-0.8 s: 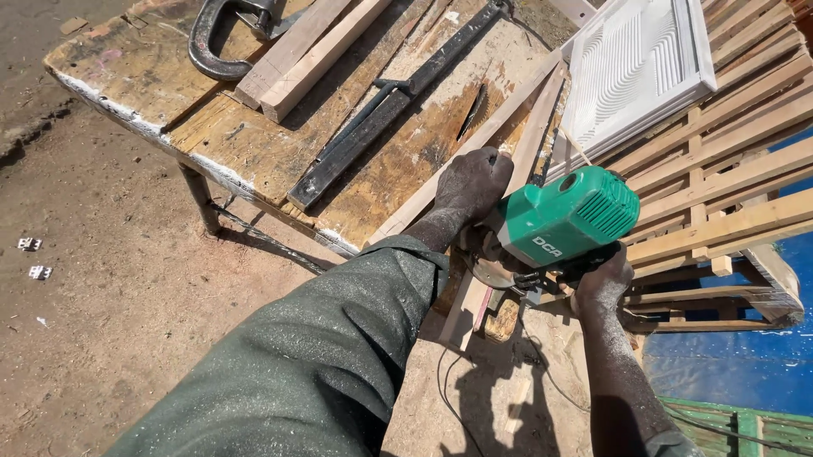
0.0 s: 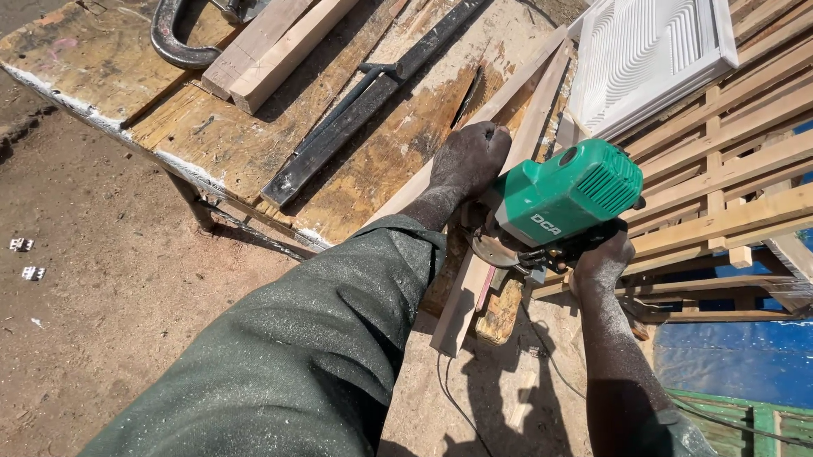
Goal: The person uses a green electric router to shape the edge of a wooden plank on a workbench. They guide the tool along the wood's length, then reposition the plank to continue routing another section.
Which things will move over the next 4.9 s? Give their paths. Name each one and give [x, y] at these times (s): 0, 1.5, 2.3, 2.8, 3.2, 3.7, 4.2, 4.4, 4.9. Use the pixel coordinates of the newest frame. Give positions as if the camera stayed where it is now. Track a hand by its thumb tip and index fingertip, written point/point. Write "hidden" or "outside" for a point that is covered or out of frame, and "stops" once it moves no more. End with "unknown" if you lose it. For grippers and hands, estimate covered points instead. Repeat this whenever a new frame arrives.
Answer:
green electric router: [554, 207] [551, 215] [543, 244] [542, 233] [546, 220] [552, 210] [550, 215] [548, 227] [550, 217]
left hand: [503, 127]/[502, 143] [498, 135]/[496, 153] [485, 160]/[485, 177] [485, 148]/[484, 173] [486, 138]/[486, 162] [497, 132]/[497, 152] [494, 138]/[490, 161] [483, 145]/[484, 168] [496, 139]/[488, 162]
right hand: [618, 225]/[603, 224] [621, 232]/[602, 235] [613, 250]/[594, 254] [610, 247]/[592, 249] [607, 238]/[591, 239] [616, 227]/[598, 226] [613, 232]/[592, 234] [613, 239]/[589, 243] [601, 233]/[586, 241]

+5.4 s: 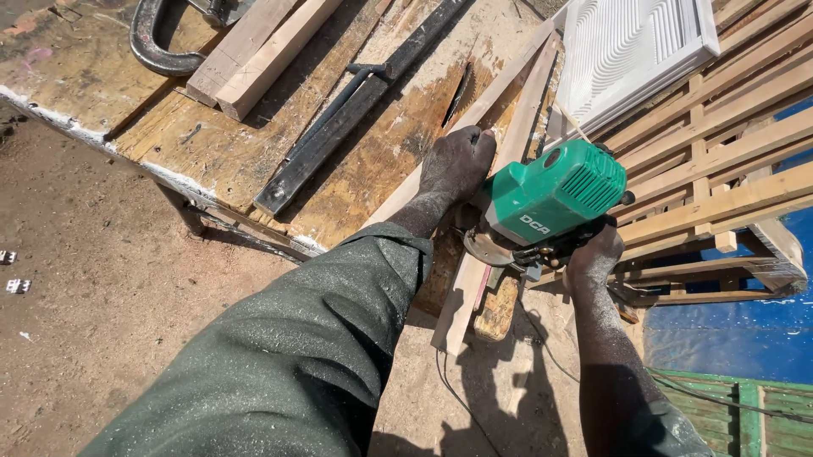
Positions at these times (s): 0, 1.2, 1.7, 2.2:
green electric router: [545, 207] [531, 229] [544, 205] [543, 208]
left hand: [488, 130]/[484, 151] [477, 154]/[470, 175] [489, 128]/[485, 148] [491, 132]/[488, 149]
right hand: [605, 220]/[586, 224] [597, 246]/[579, 247] [600, 221]/[580, 222] [608, 221]/[590, 223]

